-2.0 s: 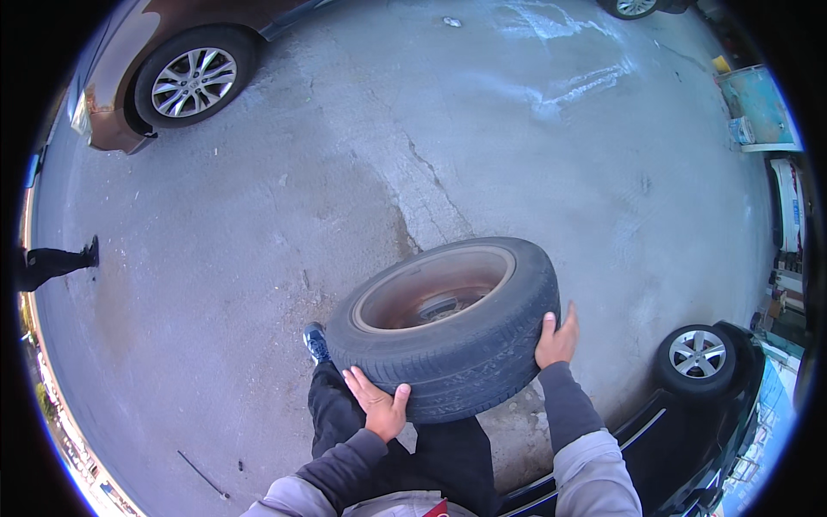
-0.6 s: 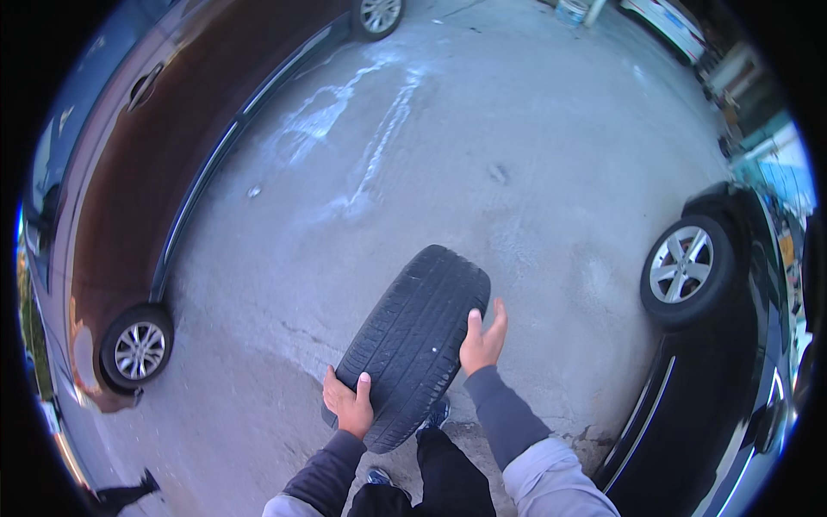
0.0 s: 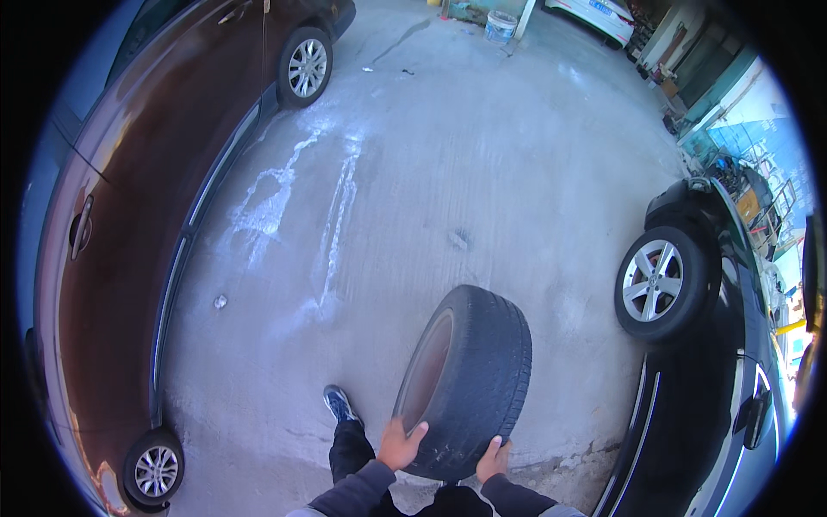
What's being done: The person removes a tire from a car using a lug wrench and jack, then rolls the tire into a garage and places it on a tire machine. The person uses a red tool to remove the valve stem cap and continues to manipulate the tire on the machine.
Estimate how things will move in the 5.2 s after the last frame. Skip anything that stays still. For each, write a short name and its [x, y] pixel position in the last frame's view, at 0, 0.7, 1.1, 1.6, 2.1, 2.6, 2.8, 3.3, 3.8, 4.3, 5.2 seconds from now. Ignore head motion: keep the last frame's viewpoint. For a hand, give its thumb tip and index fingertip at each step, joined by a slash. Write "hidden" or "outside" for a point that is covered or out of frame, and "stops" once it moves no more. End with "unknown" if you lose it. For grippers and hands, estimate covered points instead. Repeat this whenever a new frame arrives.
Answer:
car wheel with black tire and silver rim: [465, 381] [434, 234] [435, 156] [432, 102] [411, 37] [412, 44] [409, 30] outside outside outside outside
left hand: [428, 429]/[405, 417] [297, 263]/[291, 268] [193, 301]/[184, 315] [287, 65]/[282, 72] [348, 12]/[346, 20] [377, 3]/[375, 9] outside/[376, 6] outside outside outside outside
right hand: [494, 435]/[499, 432] [475, 272]/[485, 287] [483, 137]/[494, 156] [479, 86]/[482, 106] [437, 19]/[442, 34] [440, 50]/[452, 61] [430, 32]/[446, 42] outside outside outside outside

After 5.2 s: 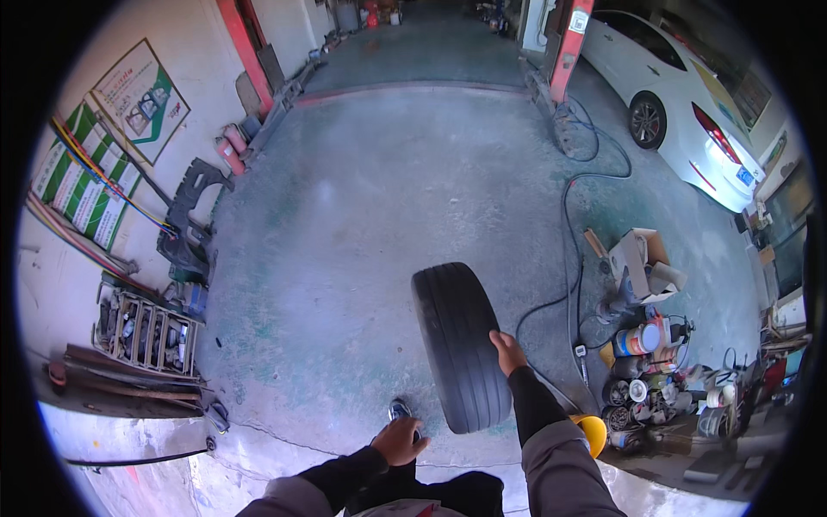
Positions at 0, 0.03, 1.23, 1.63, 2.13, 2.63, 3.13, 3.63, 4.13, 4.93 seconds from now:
car wheel with black tire and silver rim: [460, 346] [456, 337] [420, 116] [429, 76] [442, 58] [442, 46] [444, 40] [439, 28] [434, 17] [425, 5]
left hand: [428, 440]/[419, 424] [427, 430]/[418, 411] [426, 143]/[405, 137] [436, 75]/[421, 72] [426, 62]/[418, 69] [432, 41]/[425, 40] [425, 30]/[422, 36] [426, 16]/[425, 19] [404, 19]/[402, 21] [419, 7]/[415, 12]
right hand: [491, 336]/[504, 338] [489, 328]/[498, 333] [452, 173]/[450, 174] [456, 107]/[466, 118] [453, 58]/[466, 65] [451, 54]/[457, 61] [458, 35]/[462, 41] [451, 25]/[455, 29] [438, 14]/[446, 17] [429, 2]/[431, 5]

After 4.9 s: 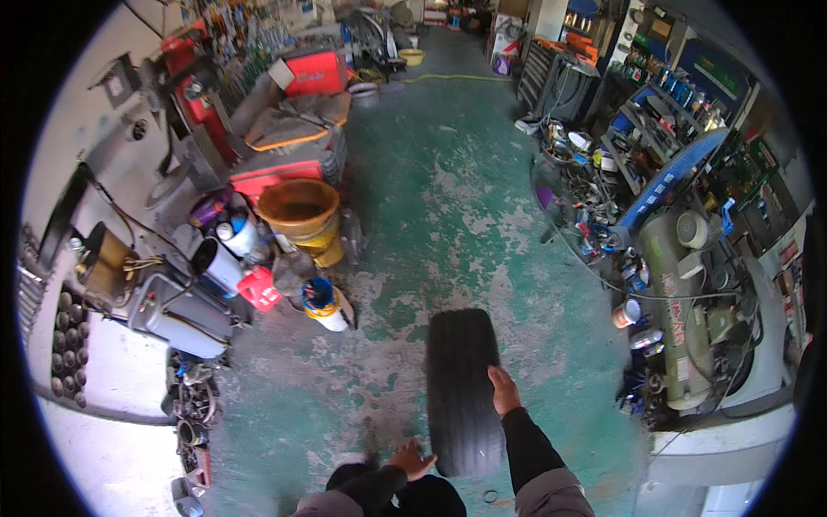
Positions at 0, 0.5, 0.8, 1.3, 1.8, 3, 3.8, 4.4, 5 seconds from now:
car wheel with black tire and silver rim: [464, 392] [429, 261] [413, 200] [403, 148] [394, 119] [366, 104] [350, 104] stops
left hand: [437, 456]/[414, 441] [391, 229]/[376, 239] [407, 231]/[392, 246] [397, 164]/[376, 169] [411, 126]/[394, 123] [379, 112]/[361, 115] [359, 101]/[344, 108] stops
right hand: [489, 373]/[492, 370] [468, 314]/[494, 314] [418, 190]/[443, 193] [416, 164]/[437, 158] [405, 113]/[420, 107] [360, 104]/[361, 96] [334, 105]/[332, 108] [306, 136]/[311, 138] [312, 126]/[315, 128]

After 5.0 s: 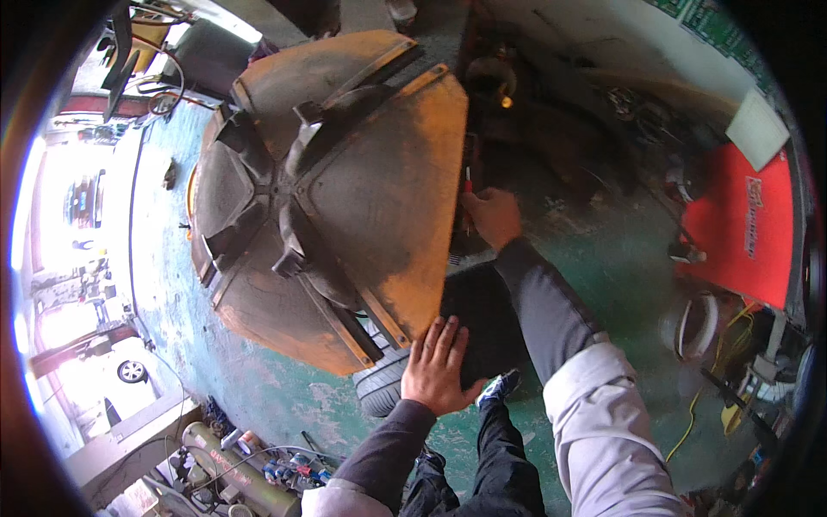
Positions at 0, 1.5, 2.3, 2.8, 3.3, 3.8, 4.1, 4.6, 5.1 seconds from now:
car wheel with black tire and silver rim: [459, 339] [488, 378] [480, 378] [449, 377] [446, 371] [446, 371] [446, 372] [467, 374] [467, 378]
red-handled valve tool: [468, 189] [456, 385] [447, 378] hidden hidden hidden hidden hidden hidden
left hand: [480, 381]/[461, 329] [472, 345]/[453, 309] [475, 347]/[456, 311] [485, 354]/[464, 317] [486, 352]/[465, 314] [486, 351]/[466, 313] [487, 354]/[465, 315] [479, 349]/[461, 313] [477, 349]/[457, 315]
right hand: [469, 200]/[472, 210] [448, 384]/[444, 390] [442, 378]/[440, 378] [445, 375]/[445, 368] [442, 375]/[447, 368] [451, 376]/[450, 372] [447, 372]/[448, 366] [441, 377]/[444, 368] [441, 377]/[444, 370]

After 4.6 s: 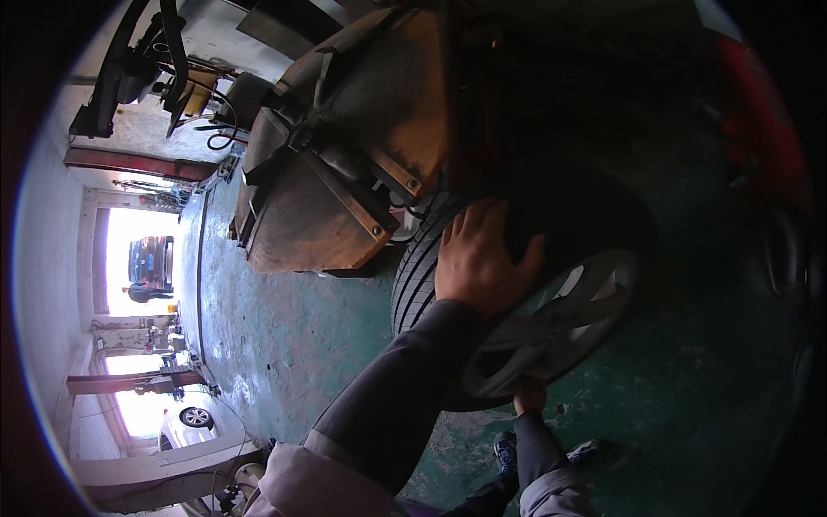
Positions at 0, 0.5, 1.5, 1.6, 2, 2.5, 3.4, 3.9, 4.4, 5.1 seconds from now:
car wheel with black tire and silver rim: [527, 287] [528, 294] [530, 295] [530, 294] [530, 293] [530, 291] [506, 251] [534, 256] [547, 300] [543, 299]
red-handled valve tool: hidden hidden hidden hidden hidden [542, 391] [499, 124] [668, 279] [544, 393] [535, 391]
right hand: [519, 382]/[521, 371] [518, 380]/[522, 373] [520, 374]/[524, 384] [522, 373]/[524, 382] [522, 375]/[524, 381] [541, 380]/[542, 387] [489, 131]/[496, 132] [685, 257]/[670, 263] [560, 391]/[553, 395] [550, 390]/[543, 393]

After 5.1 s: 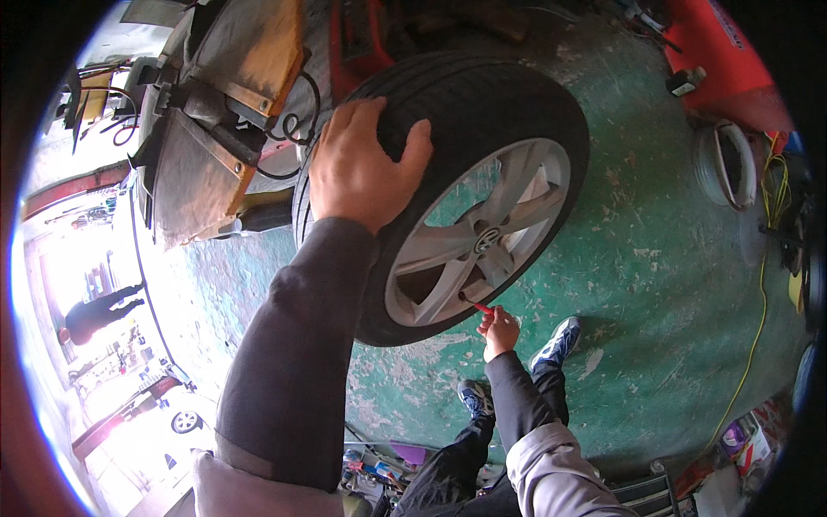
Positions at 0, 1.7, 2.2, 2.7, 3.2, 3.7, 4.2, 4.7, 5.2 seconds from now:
car wheel with black tire and silver rim: [452, 204] [455, 207] [472, 207] [467, 263] [458, 272] [455, 271] [447, 268] [445, 262] [442, 258]
left hand: [421, 128]/[378, 102] [419, 126]/[377, 105] [417, 123]/[377, 100] [389, 213]/[369, 143] [394, 210]/[370, 142] [394, 208]/[371, 141] [397, 214]/[374, 148] stops

